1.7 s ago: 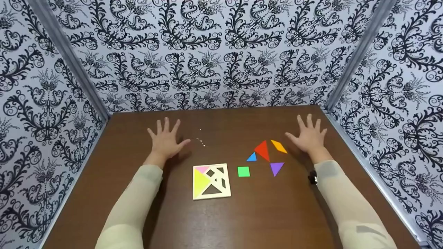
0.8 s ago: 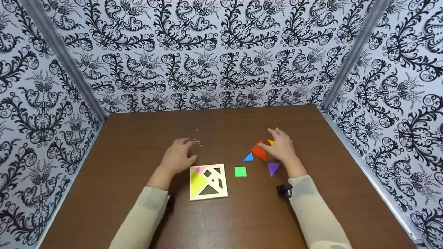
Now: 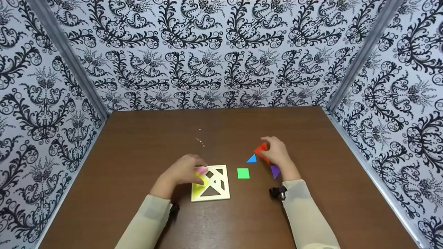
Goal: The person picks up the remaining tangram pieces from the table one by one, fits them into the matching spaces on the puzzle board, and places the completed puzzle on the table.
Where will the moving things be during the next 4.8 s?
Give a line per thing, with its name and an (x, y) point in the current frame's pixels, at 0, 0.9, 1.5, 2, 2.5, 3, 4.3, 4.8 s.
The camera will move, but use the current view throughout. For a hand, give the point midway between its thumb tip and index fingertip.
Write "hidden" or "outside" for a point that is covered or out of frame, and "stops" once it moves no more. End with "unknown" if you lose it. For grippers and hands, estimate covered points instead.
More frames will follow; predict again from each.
square wooden tangram puzzle board: (210, 183) (210, 182) (210, 174) (215, 169) stops
left hand: (206, 178) (201, 182) (201, 175) (205, 170) stops
right hand: (261, 146) (260, 148) (266, 150) (270, 150) (266, 152) (269, 153) stops

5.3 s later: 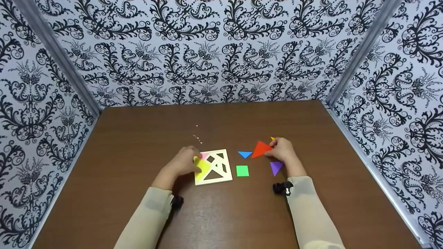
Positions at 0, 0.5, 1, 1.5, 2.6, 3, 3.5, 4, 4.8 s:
large red triangle piece: (261, 149) (260, 148) (260, 148) (262, 145) (260, 141) (257, 141) (255, 142) (251, 143) (239, 150)
right hand: (269, 152) (269, 153) (270, 153) (272, 151) (268, 147) (266, 147) (265, 148) (260, 148) (248, 154)

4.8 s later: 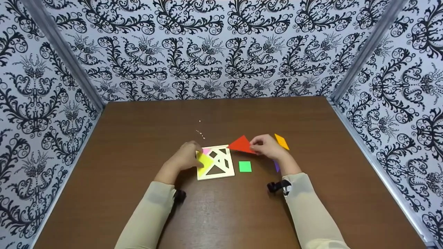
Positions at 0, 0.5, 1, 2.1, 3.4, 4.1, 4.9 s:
large red triangle piece: (242, 145) (235, 152) (231, 154) (219, 165) (215, 169) stops
right hand: (251, 150) (244, 155) (240, 157) (229, 167) (226, 170) stops

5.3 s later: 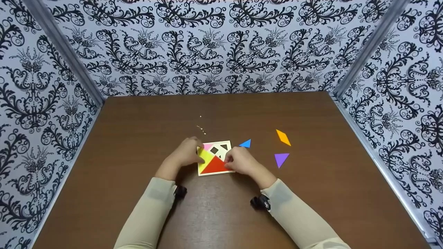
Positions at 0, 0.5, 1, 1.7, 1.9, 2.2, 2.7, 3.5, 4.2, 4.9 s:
right hand: (227, 168) (227, 168) (227, 169) (227, 169) (227, 169) (226, 168) (227, 168) (227, 169) (236, 156) (253, 145)

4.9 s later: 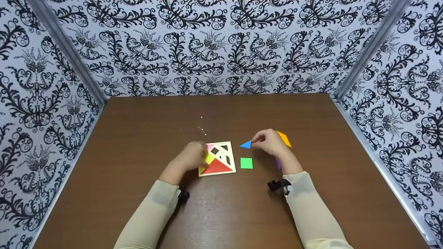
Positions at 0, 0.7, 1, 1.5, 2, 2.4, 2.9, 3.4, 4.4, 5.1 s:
right hand: (254, 145) (270, 141) (272, 141) (282, 141) (287, 136) (285, 139) stops

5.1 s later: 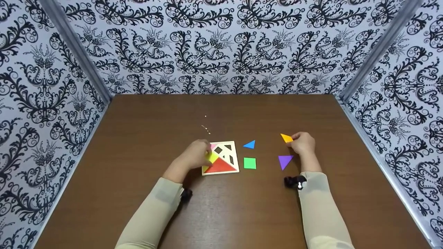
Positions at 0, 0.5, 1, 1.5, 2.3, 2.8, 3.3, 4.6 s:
orange parallelogram piece: (287, 139) (291, 139) (291, 139) (290, 138) (283, 135) (274, 133) (273, 133) (268, 135)
right hand: (291, 143) (295, 143) (296, 143) (294, 141) (287, 138) (278, 137) (276, 137) (272, 138)

